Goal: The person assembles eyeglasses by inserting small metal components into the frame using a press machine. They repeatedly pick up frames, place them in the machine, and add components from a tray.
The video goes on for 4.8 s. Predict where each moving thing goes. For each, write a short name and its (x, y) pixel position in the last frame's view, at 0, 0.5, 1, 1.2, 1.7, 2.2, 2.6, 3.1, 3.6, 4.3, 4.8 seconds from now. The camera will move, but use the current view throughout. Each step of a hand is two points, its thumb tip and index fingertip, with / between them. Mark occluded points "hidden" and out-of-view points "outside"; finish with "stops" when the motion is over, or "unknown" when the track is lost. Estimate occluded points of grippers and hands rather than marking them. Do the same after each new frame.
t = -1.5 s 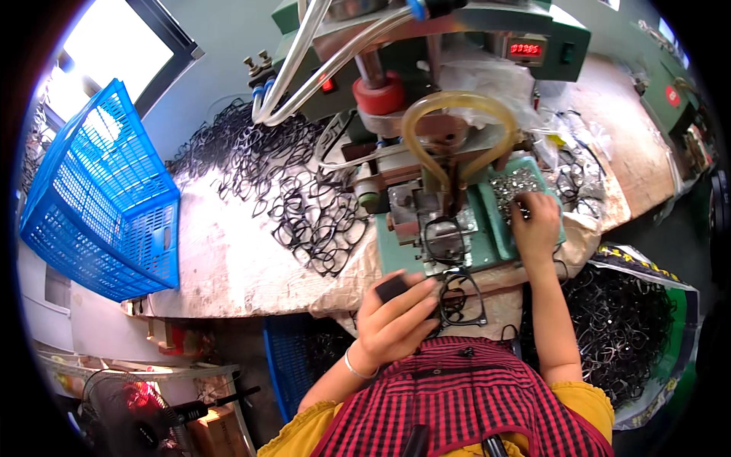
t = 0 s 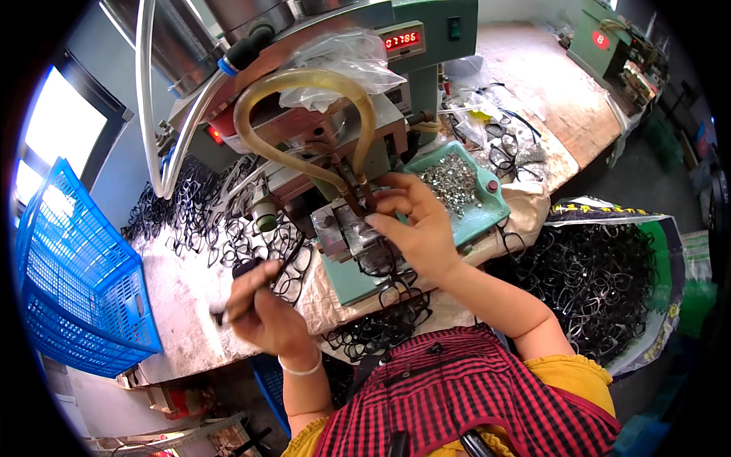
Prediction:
black eyeglass frame: (270, 281) (383, 277) (388, 277) (388, 277) (388, 277) (388, 277) hidden hidden hidden hidden hidden
black eyeglass frame: hidden hidden hidden hidden (257, 269) (285, 282) (388, 278) (393, 273) (390, 276) (390, 276) hidden
black eyeglass frame: hidden hidden hidden hidden hidden hidden hidden hidden hidden (253, 241) (258, 311)
left hand: (256, 287)/(259, 278) (397, 283)/(399, 275) (279, 334)/(268, 325) (226, 281)/(224, 276) (265, 268)/(263, 271) (276, 276)/(285, 274) (423, 331)/(385, 319) (428, 320)/(406, 302) (209, 250)/(202, 253) (249, 241)/(255, 244) (269, 313)/(269, 298)
right hand: (376, 217)/(383, 180) (475, 204)/(478, 186) (452, 188)/(450, 181) (446, 184)/(444, 178) (488, 211)/(487, 203) (383, 217)/(389, 182) (399, 218)/(398, 176) (466, 212)/(470, 208) (458, 200)/(458, 193) (394, 209)/(395, 187) (375, 223)/(380, 181)

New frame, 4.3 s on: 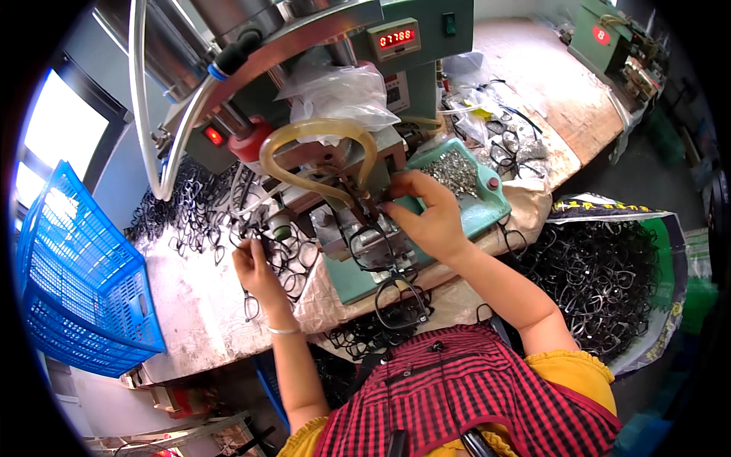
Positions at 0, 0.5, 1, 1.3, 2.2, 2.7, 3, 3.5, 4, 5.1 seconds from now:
black eyeglass frame: (254, 242) (257, 312) (388, 280) (385, 278) (387, 278) (387, 278) hidden hidden hidden hidden
black eyeglass frame: hidden hidden hidden hidden (282, 286) (297, 275) (377, 273) (384, 266) (388, 276) (388, 276)
left hand: (250, 243)/(255, 246) (268, 314)/(268, 299) (394, 285)/(394, 276) (382, 308)/(380, 294) (291, 306)/(290, 298) (295, 285)/(289, 291) (404, 322)/(384, 324) (406, 312)/(413, 301) (213, 319)/(212, 313) (268, 260)/(271, 255)
right hand: (392, 208)/(393, 186) (372, 223)/(377, 181) (468, 205)/(469, 196) (457, 209)/(462, 206) (475, 215)/(475, 205) (380, 215)/(385, 180) (379, 227)/(380, 183) (457, 211)/(459, 204) (453, 197)/(454, 192) (380, 216)/(384, 182)

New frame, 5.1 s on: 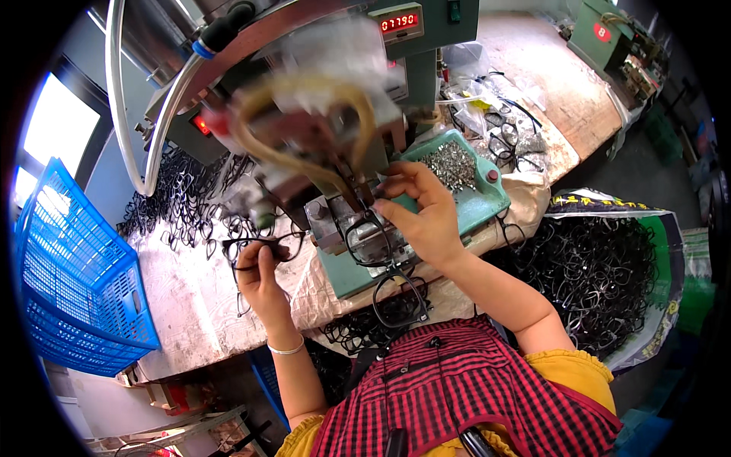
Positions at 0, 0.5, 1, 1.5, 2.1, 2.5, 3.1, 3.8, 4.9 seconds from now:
black eyeglass frame: (265, 248) (387, 268) (385, 270) (385, 270) (385, 270) (385, 270) hidden hidden hidden
black eyeglass frame: (260, 300) (260, 300) (260, 300) (267, 292) (256, 256) (263, 274) (252, 289) (243, 222) (400, 284)
left hand: (262, 251)/(265, 246) (390, 282)/(399, 266) (360, 303)/(355, 295) (263, 282)/(258, 284) (244, 263)/(245, 259) (252, 283)/(251, 274) (250, 292)/(242, 272) (208, 232)/(214, 215) (387, 277)/(386, 269)
right hand: (380, 207)/(385, 172) (457, 172)/(459, 147) (463, 199)/(467, 193) (461, 190)/(459, 183) (400, 195)/(398, 182) (370, 210)/(378, 163) (425, 179)/(425, 167) (433, 169)/(429, 162) (487, 214)/(490, 204)

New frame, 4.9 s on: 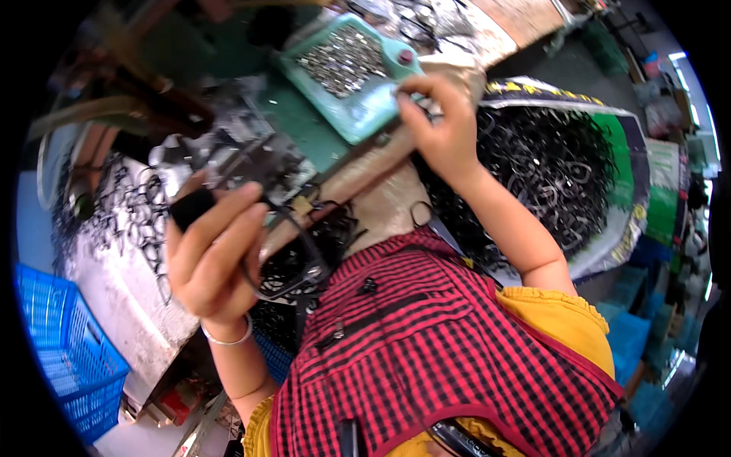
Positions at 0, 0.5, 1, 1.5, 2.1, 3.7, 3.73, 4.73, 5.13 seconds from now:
black eyeglass frame: (272, 231) (269, 213) (237, 220) (237, 220) (237, 220) hidden hidden hidden hidden
black eyeglass frame: hidden hidden (144, 277) (168, 270) (78, 258) (289, 208) (289, 208) hidden hidden
black eyeglass frame: hidden hidden hidden hidden hidden (171, 242) (169, 245) (211, 282) (267, 216)
left hand: (267, 219)/(259, 210) (264, 214)/(259, 200) (147, 281)/(131, 270) (170, 261)/(168, 262) (79, 262)/(65, 239) (182, 254)/(173, 256) (174, 257)/(166, 256) (207, 237)/(197, 226) (282, 222)/(267, 209)
right hand: (404, 103)/(407, 90) (429, 230)/(428, 227) (435, 208)/(439, 207) (247, 104)/(243, 67) (220, 140)/(222, 80) (441, 70)/(441, 64) (435, 71)/(435, 65) (256, 119)/(250, 52) (435, 103)/(440, 97)

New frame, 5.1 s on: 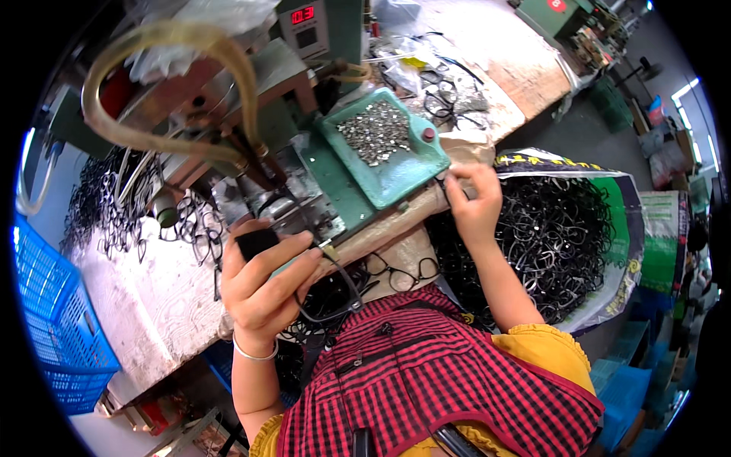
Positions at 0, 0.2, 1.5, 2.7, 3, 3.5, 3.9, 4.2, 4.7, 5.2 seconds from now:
black eyeglass frame: hidden hidden (190, 237) (317, 253) (302, 260) (304, 255) (304, 255) (304, 255) hidden hidden
black eyeglass frame: hidden hidden hidden hidden hidden hidden hidden (168, 238) (186, 267) (120, 258)
left hand: (324, 265)/(317, 252) (322, 273)/(313, 256) (194, 248)/(196, 244) (322, 260)/(319, 249) (315, 262)/(313, 252) (131, 242)/(126, 233) (179, 220)/(175, 228) (167, 230)/(169, 232) (162, 257)/(152, 222) (105, 240)/(135, 215)
right hand: (451, 177)/(455, 172) (435, 196)/(441, 196) (345, 164)/(343, 153) (426, 141)/(431, 122) (434, 191)/(439, 189) (443, 182)/(446, 182) (442, 195)/(443, 190) (434, 188)/(439, 185) (324, 171)/(321, 151) (282, 179)/(289, 130)

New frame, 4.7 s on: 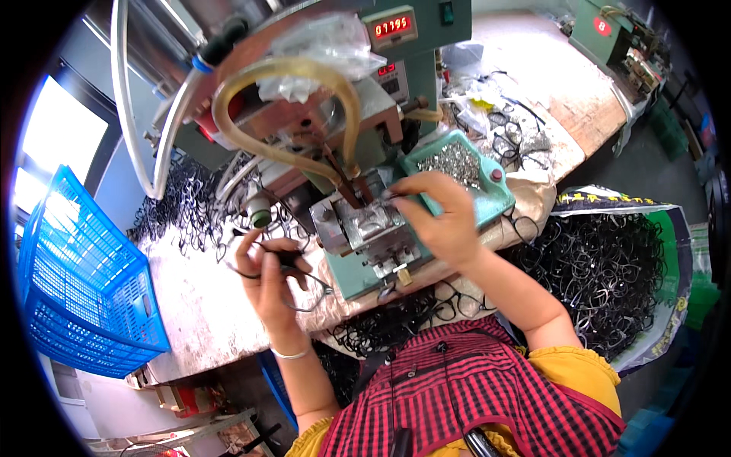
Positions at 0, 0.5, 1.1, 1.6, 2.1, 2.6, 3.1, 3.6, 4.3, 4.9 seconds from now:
black eyeglass frame: (280, 272) (237, 252) (380, 279) (388, 272) (389, 272) (389, 272) (389, 272) hidden hidden hidden
black eyeglass frame: hidden hidden hidden hidden hidden (250, 246) (269, 252) (277, 270) (259, 232) (392, 268)
left hand: (257, 261)/(251, 232) (223, 237)/(250, 223) (370, 254)/(394, 271) (373, 246)/(397, 259) (385, 355)/(387, 343) (261, 248)/(258, 251) (253, 253)/(256, 253) (256, 297)/(258, 274) (251, 241)/(250, 224) (397, 282)/(397, 270)
right hand: (406, 206)/(404, 190) (371, 211)/(377, 170) (455, 205)/(444, 189) (468, 210)/(467, 204) (478, 189)/(479, 182) (461, 188)/(458, 181) (408, 200)/(406, 192) (377, 211)/(379, 197) (372, 215)/(382, 174) (476, 169)/(480, 144)

